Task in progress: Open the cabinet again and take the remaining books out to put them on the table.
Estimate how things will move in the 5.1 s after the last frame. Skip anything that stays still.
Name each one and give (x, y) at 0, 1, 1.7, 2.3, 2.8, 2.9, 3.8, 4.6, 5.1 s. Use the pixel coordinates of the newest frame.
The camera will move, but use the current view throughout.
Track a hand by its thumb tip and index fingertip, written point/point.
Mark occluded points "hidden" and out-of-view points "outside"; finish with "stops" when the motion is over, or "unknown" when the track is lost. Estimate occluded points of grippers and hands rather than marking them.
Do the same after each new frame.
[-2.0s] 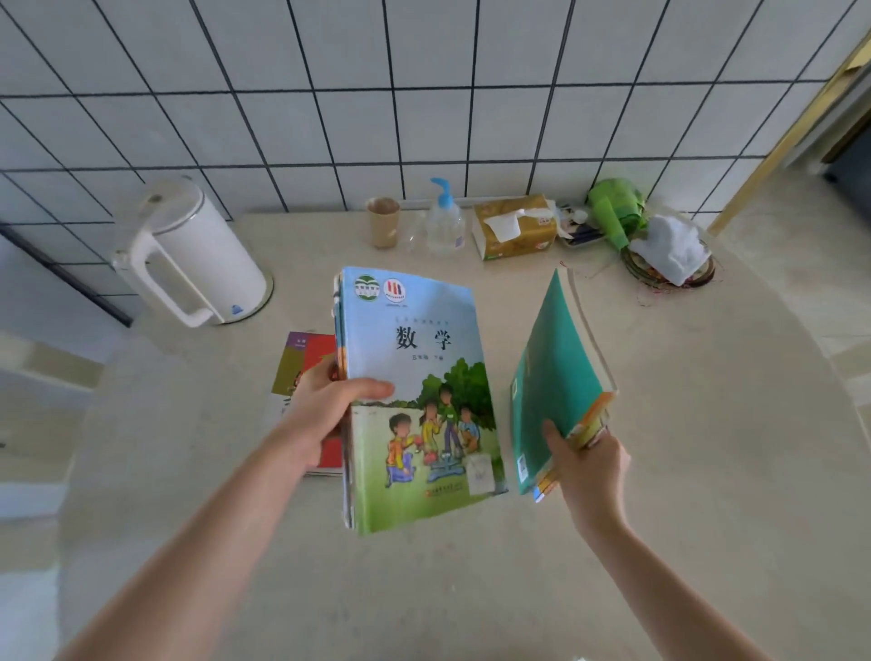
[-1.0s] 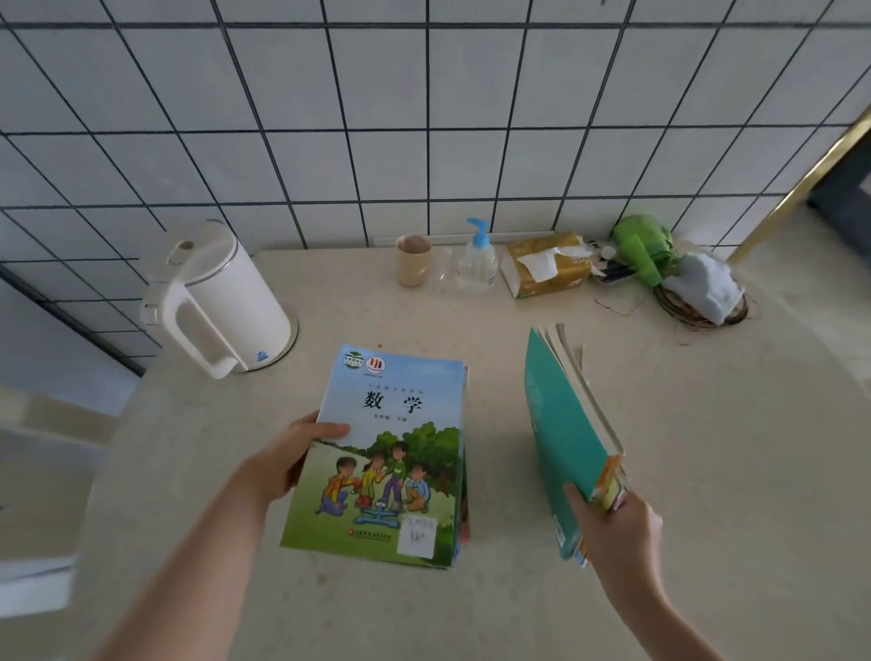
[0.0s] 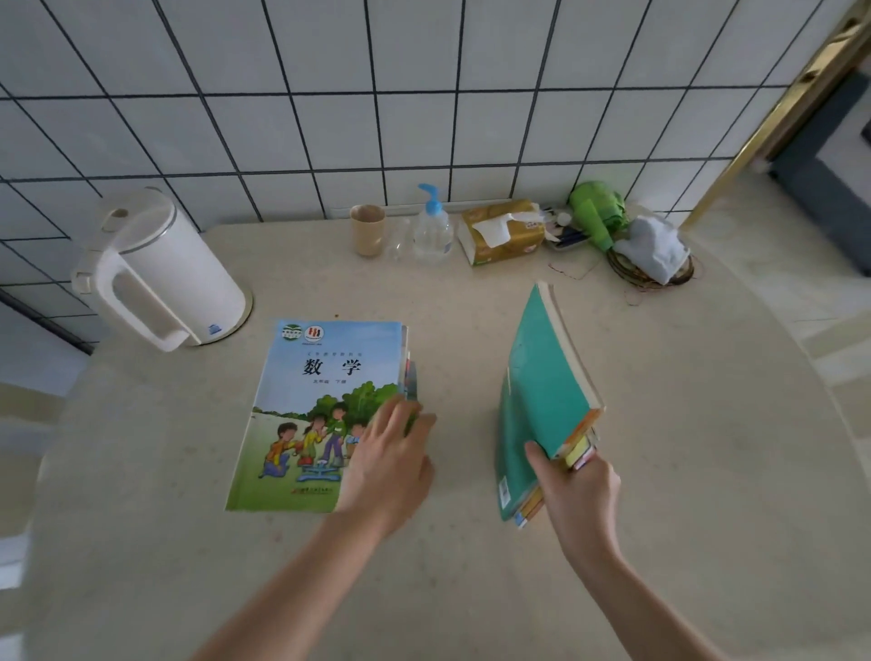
book bundle with orange storybook and teal back: (547, 402) (517, 424) (518, 438) (526, 457) (537, 450) (534, 445) (346, 388) (349, 419) (347, 414)
left hand: (424, 456)/(431, 415) (550, 520)/(515, 456) (489, 506)/(484, 467) (493, 495)/(455, 453) (481, 498)/(462, 463) (475, 498)/(459, 467) (279, 377)/(270, 381) (290, 404)/(274, 404) (281, 399)/(265, 408)
right hand: (530, 448)/(542, 453) (592, 407)/(589, 340) (579, 445)/(570, 403) (576, 488)/(584, 454) (588, 485)/(590, 461) (590, 478)/(593, 454) (385, 378)/(396, 374) (371, 402)/(379, 409) (376, 398)/(387, 423)

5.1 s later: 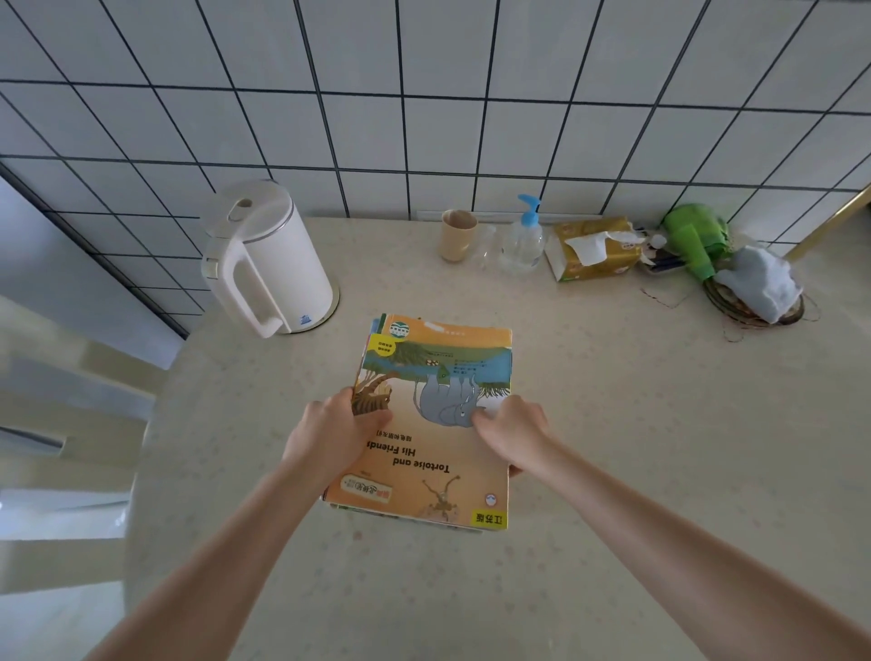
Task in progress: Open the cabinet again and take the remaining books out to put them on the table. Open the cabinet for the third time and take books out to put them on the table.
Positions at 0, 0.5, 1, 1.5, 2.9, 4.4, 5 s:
book bundle with orange storybook and teal back: (427, 420) (430, 416) (418, 404) (418, 404) hidden hidden hidden
left hand: (385, 402)/(366, 409) (383, 406)/(355, 377) (580, 491)/(585, 449) outside unknown
right hand: (481, 414)/(488, 441) (520, 426)/(522, 446) (715, 572)/(707, 546) outside unknown

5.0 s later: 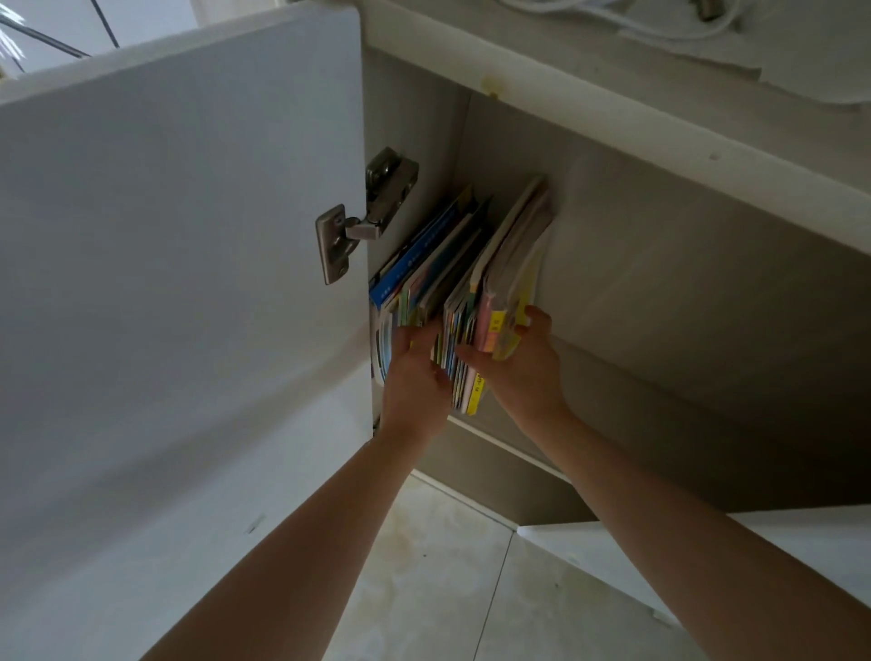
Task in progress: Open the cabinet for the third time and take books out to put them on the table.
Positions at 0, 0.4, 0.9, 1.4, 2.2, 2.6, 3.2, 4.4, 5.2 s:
book bundle with orange Chinese textbook: (479, 284) (486, 283) (493, 291) (499, 288) (487, 323) (492, 433) outside hidden hidden
book bundle with yellow, pink and purple covers: (512, 289) (519, 287) (544, 302) (562, 314) (581, 356) (702, 481) hidden hidden hidden
left hand: (430, 362)/(446, 314) (425, 363)/(450, 322) (492, 352)/(468, 331) (493, 353)/(467, 330) (504, 384)/(476, 358) (491, 462)/(471, 437) outside unknown
right hand: (457, 347)/(514, 312) (462, 360)/(513, 306) (503, 372)/(550, 332) (525, 377)/(561, 348) (542, 412)/(565, 387) (627, 514)/(649, 467) outside unknown

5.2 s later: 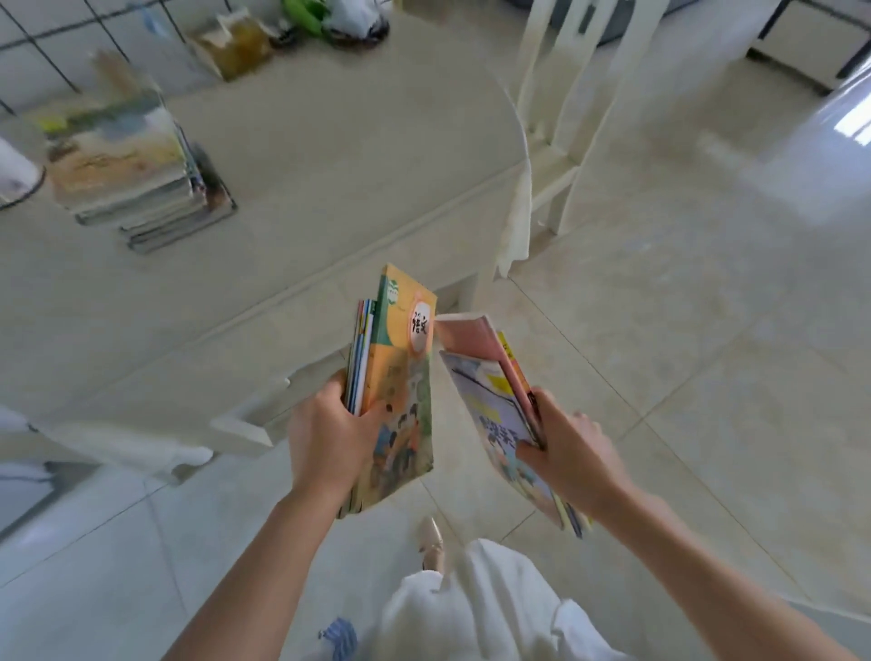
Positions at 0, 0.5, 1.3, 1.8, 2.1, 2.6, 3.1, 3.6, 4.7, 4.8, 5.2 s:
book bundle with orange Chinese textbook: (392, 384) (322, 305) (266, 211) (255, 171) (232, 166) (150, 165) (154, 190) (159, 191) (110, 199) stops
book bundle with yellow, pink and purple covers: (501, 409) (391, 245) (293, 109) (275, 71) (259, 58) (232, 97) (221, 98) (226, 101) (272, 102) stops
left hand: (388, 396)/(368, 402) (290, 276)/(283, 276) (219, 150)/(213, 147) (203, 99)/(195, 98) (175, 85)/(167, 84) (56, 83)/(56, 95) (57, 121)/(63, 137) (74, 143)/(29, 104) (310, 157)/(264, 114) (322, 161)/(271, 123) (318, 143)/(267, 117)
right hand: (522, 443)/(520, 404) (413, 264)/(408, 231) (311, 125)/(307, 98) (291, 81)/(289, 62) (268, 64)/(266, 48) (236, 95)/(238, 84) (225, 99)/(229, 89) (228, 101)/(230, 90) (278, 140)/(285, 131) (295, 154)/(286, 137) (299, 108)/(277, 93)

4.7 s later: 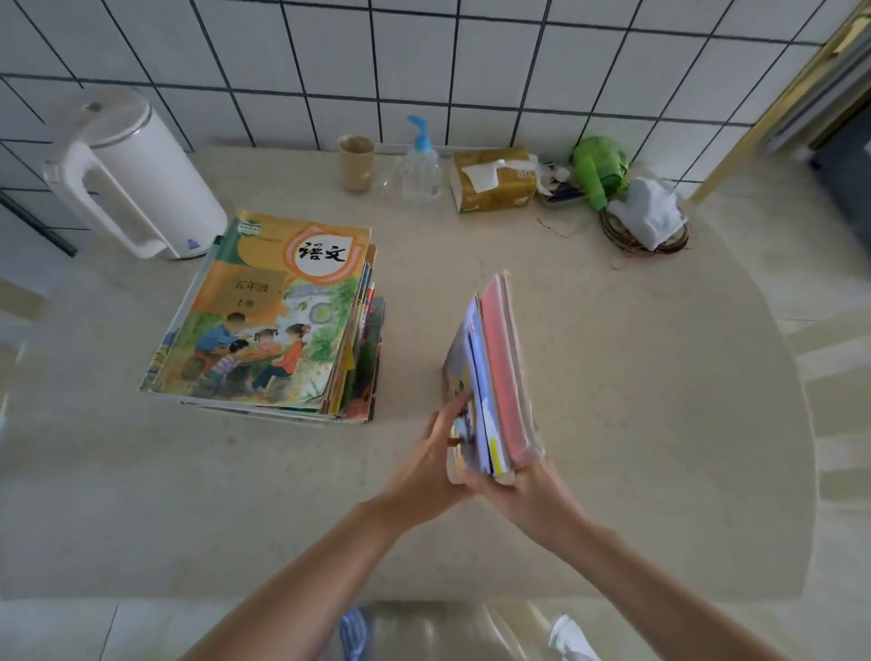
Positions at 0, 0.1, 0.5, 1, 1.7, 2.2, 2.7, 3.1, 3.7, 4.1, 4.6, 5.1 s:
book bundle with yellow, pink and purple covers: (490, 382) (489, 392) (495, 387) (477, 383) (481, 411) (489, 419) (469, 336) (333, 243) (239, 289) (238, 292) (219, 296) (197, 296)
left hand: (492, 486)/(470, 389) (503, 506)/(471, 400) (514, 479)/(471, 397) (481, 479)/(468, 426) (412, 452)/(422, 434) (428, 447)/(409, 430) (416, 389)/(384, 346) (284, 260)/(267, 237) (215, 283)/(214, 257) (212, 294)/(207, 270) (185, 293)/(197, 282) (312, 338)/(331, 298)
right hand: (463, 473)/(482, 424) (474, 502)/(477, 442) (520, 401)/(505, 364) (491, 359)/(455, 341) (523, 418)/(513, 389) (518, 425)/(502, 404) (516, 361)/(507, 331) (422, 244)/(417, 218) (315, 296)/(332, 275) (310, 293)/(317, 277) (298, 302)/(312, 277) (385, 421)/(404, 378)

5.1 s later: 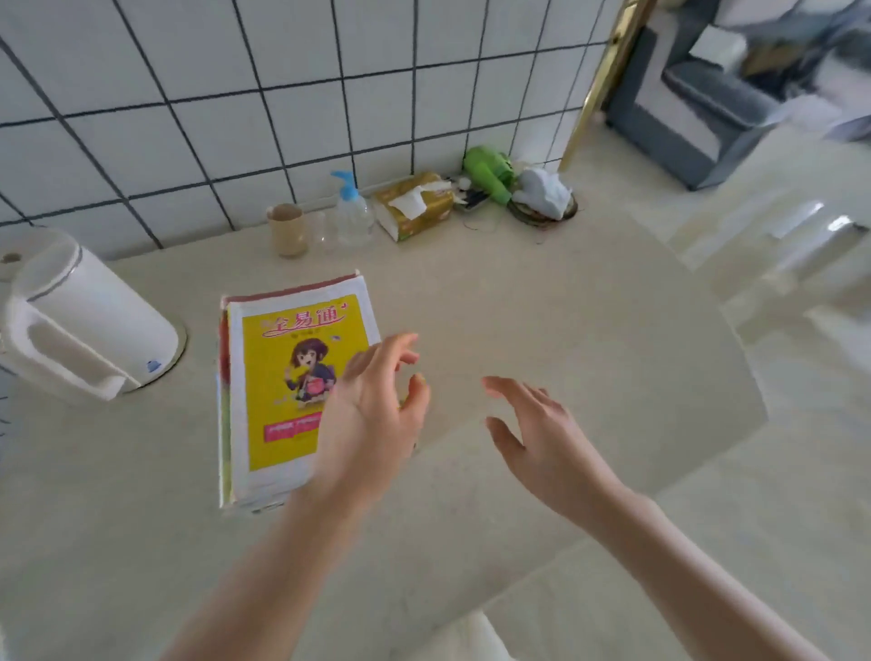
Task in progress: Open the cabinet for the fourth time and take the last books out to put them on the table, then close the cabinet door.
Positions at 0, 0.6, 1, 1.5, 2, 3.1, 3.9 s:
left hand: (414, 375)/(414, 336) outside outside unknown
right hand: (492, 419)/(486, 379) outside unknown

